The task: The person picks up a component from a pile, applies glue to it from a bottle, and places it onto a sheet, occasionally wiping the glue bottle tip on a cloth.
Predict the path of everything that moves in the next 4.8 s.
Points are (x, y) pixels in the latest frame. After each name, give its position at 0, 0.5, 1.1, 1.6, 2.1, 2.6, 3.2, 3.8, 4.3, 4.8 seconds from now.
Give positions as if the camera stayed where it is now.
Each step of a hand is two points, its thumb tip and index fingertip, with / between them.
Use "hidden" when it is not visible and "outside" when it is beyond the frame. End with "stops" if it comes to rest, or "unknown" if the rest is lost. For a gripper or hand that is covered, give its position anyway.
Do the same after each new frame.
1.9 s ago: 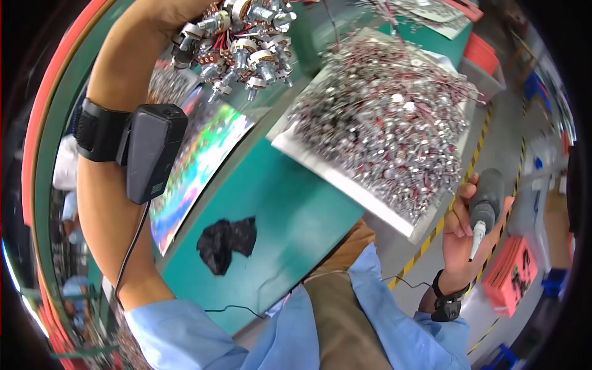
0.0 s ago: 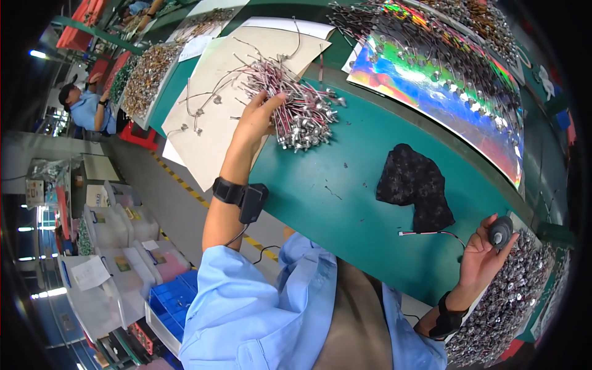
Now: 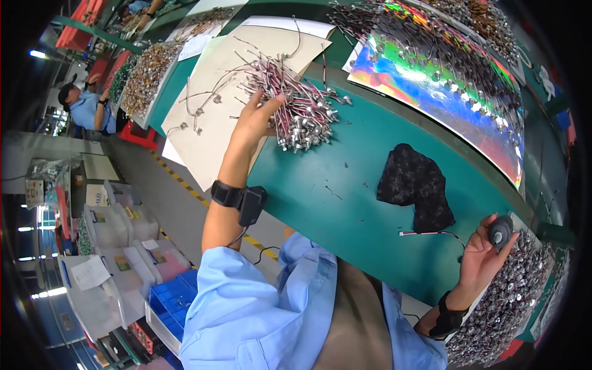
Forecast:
dark glue bottle with white nozzle: (500, 231) (506, 238) (513, 258) (511, 230) (503, 199) (496, 189) (475, 164) (476, 177) (463, 174) (460, 174)
black cloth: (414, 183) (414, 183) (414, 183) (414, 183) (414, 183) (414, 183) (414, 183) (417, 185) (418, 196) (414, 202)
potentiometer with red and white wires: (461, 257) (461, 257) (446, 249) (337, 152) (351, 133) (360, 124) (388, 145) (360, 150) stops
left hand: (282, 97)/(275, 98) (407, 237)/(411, 223) (374, 230)/(377, 224) (230, 109)/(236, 100) (340, 127)/(330, 119) (362, 130)/(353, 123) (387, 151)/(389, 142) (400, 177)/(398, 163) (407, 181)/(405, 174) (401, 178)/(407, 176)
right hand: (514, 234)/(499, 216) (520, 245)/(506, 227) (525, 269)/(516, 244) (527, 236)/(510, 212) (522, 203)/(502, 184) (515, 194)/(497, 176) (496, 175)/(481, 150) (496, 180)/(480, 165) (479, 171)/(462, 166) (476, 171)/(461, 167)

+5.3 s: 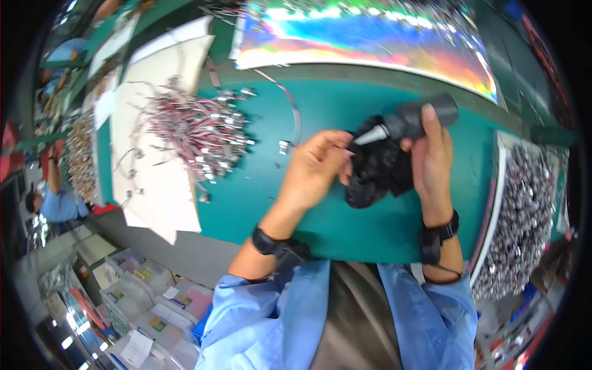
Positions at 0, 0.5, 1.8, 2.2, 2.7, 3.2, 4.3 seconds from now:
dark glue bottle with white nozzle: (418, 117) (423, 126) (466, 117) (483, 130) (480, 137) (486, 150) (450, 167)
black cloth: (377, 166) (385, 178) (388, 150) (395, 134) stops
potentiometer with red and white wires: (285, 146) (285, 146) (285, 146) (304, 132) (268, 156) (322, 121) (353, 149)
left hand: (345, 152)/(351, 144) (366, 165)/(362, 162) (347, 130)/(352, 128) (311, 155)/(306, 134) (271, 168)/(270, 153) (319, 128)/(318, 110) (351, 156)/(351, 141)
right hand: (433, 110)/(415, 113) (440, 116)/(420, 121) (487, 113)/(466, 103) (509, 129)/(488, 113) (503, 135)/(483, 122) (516, 172)/(498, 118) (454, 202)/(475, 131)

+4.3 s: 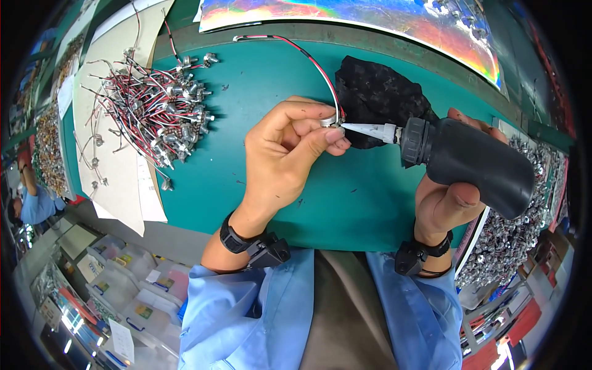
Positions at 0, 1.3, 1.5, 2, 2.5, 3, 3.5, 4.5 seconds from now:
dark glue bottle with white nozzle: (462, 157) (462, 154) (462, 154) (463, 156) (492, 124) (484, 119) (486, 137) (486, 160)
potentiometer with red and white wires: (332, 121) (332, 123) (331, 124) (329, 126) (316, 121) (221, 81) (274, 99) hidden
left hand: (330, 131)/(330, 112) (331, 133)/(330, 113) (329, 133)/(327, 113) (328, 136)/(326, 115) (319, 133)/(317, 111) (211, 94)/(215, 54) (265, 114)/(274, 76) unknown
right hand: (470, 207)/(493, 116) (466, 197)/(486, 111) (466, 199)/(486, 110) (465, 197)/(485, 113) (510, 142)/(500, 102) (507, 128)/(493, 102) (512, 158)/(494, 113) (509, 210)/(498, 117)

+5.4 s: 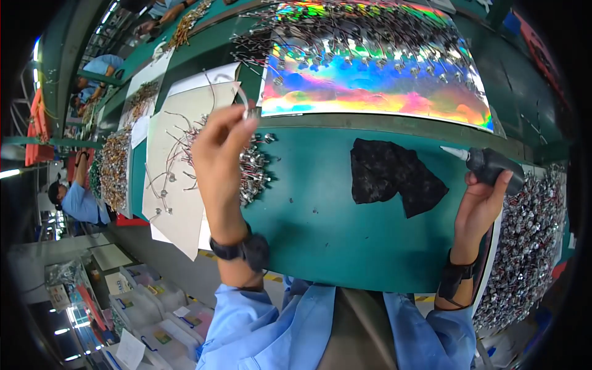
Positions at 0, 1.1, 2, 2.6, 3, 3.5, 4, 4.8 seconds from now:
dark glue bottle with white nozzle: (490, 167) (492, 167) (478, 166) (476, 167) (471, 168) (460, 182) (429, 196) hidden
potentiometer with red and white wires: hidden hidden (249, 158) (219, 167) (194, 180) (325, 184) (343, 190) (343, 194)
left hand: (250, 123)/(245, 110) (251, 113)/(241, 107) (258, 159)/(245, 151) (218, 166)/(217, 158) (202, 180)/(194, 171) (325, 190)/(326, 172) (344, 198)/(340, 185) (346, 201)/(341, 189)
right hand: (509, 175)/(498, 153) (511, 173)/(499, 151) (498, 169)/(485, 150) (497, 171)/(481, 147) (491, 172)/(477, 147) (489, 202)/(474, 149) (428, 224)/(446, 158) unknown

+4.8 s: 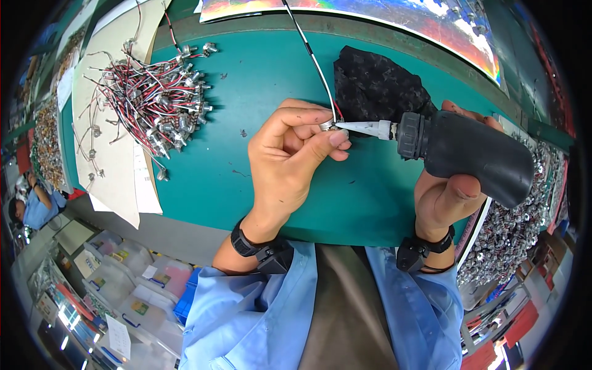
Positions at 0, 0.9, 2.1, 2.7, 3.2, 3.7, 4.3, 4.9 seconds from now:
dark glue bottle with white nozzle: hidden (467, 149) (456, 99) (478, 105) (485, 110) (486, 107) (480, 107) (485, 112)
potentiometer with red and white wires: (330, 125) (330, 125) (304, 119) outside outside hidden hidden hidden
potentiometer with red and white wires: (187, 52) (187, 52) (187, 52) (187, 52) (187, 52) (187, 52) (176, 40) (137, 97)
left hand: (334, 135)/(328, 117) (332, 135)/(327, 118) (304, 131)/(296, 108) outside outside (167, 76)/(161, 75) (215, 53)/(204, 42) (128, 106)/(126, 85)

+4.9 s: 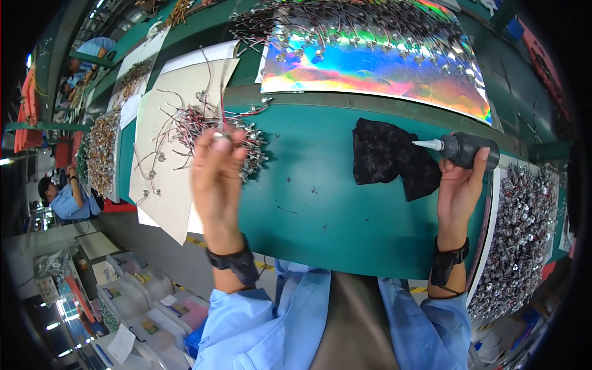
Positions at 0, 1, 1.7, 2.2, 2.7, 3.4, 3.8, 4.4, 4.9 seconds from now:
dark glue bottle with white nozzle: (465, 150) (445, 183) hidden hidden (443, 180) (449, 154) (469, 151) stops
potentiometer with red and white wires: (222, 139) (354, 175) (355, 177) (355, 176) (355, 177) (348, 176) (310, 56) (329, 57) hidden
left hand: (218, 143)/(216, 129) (356, 182)/(353, 172) (357, 184)/(355, 173) (358, 184)/(353, 173) (358, 185)/(353, 174) (348, 186)/(344, 172) (316, 59)/(300, 50) (334, 62)/(323, 52) (243, 107)/(235, 96)
right hand: (489, 150)/(471, 134) (451, 209)/(460, 150) unknown

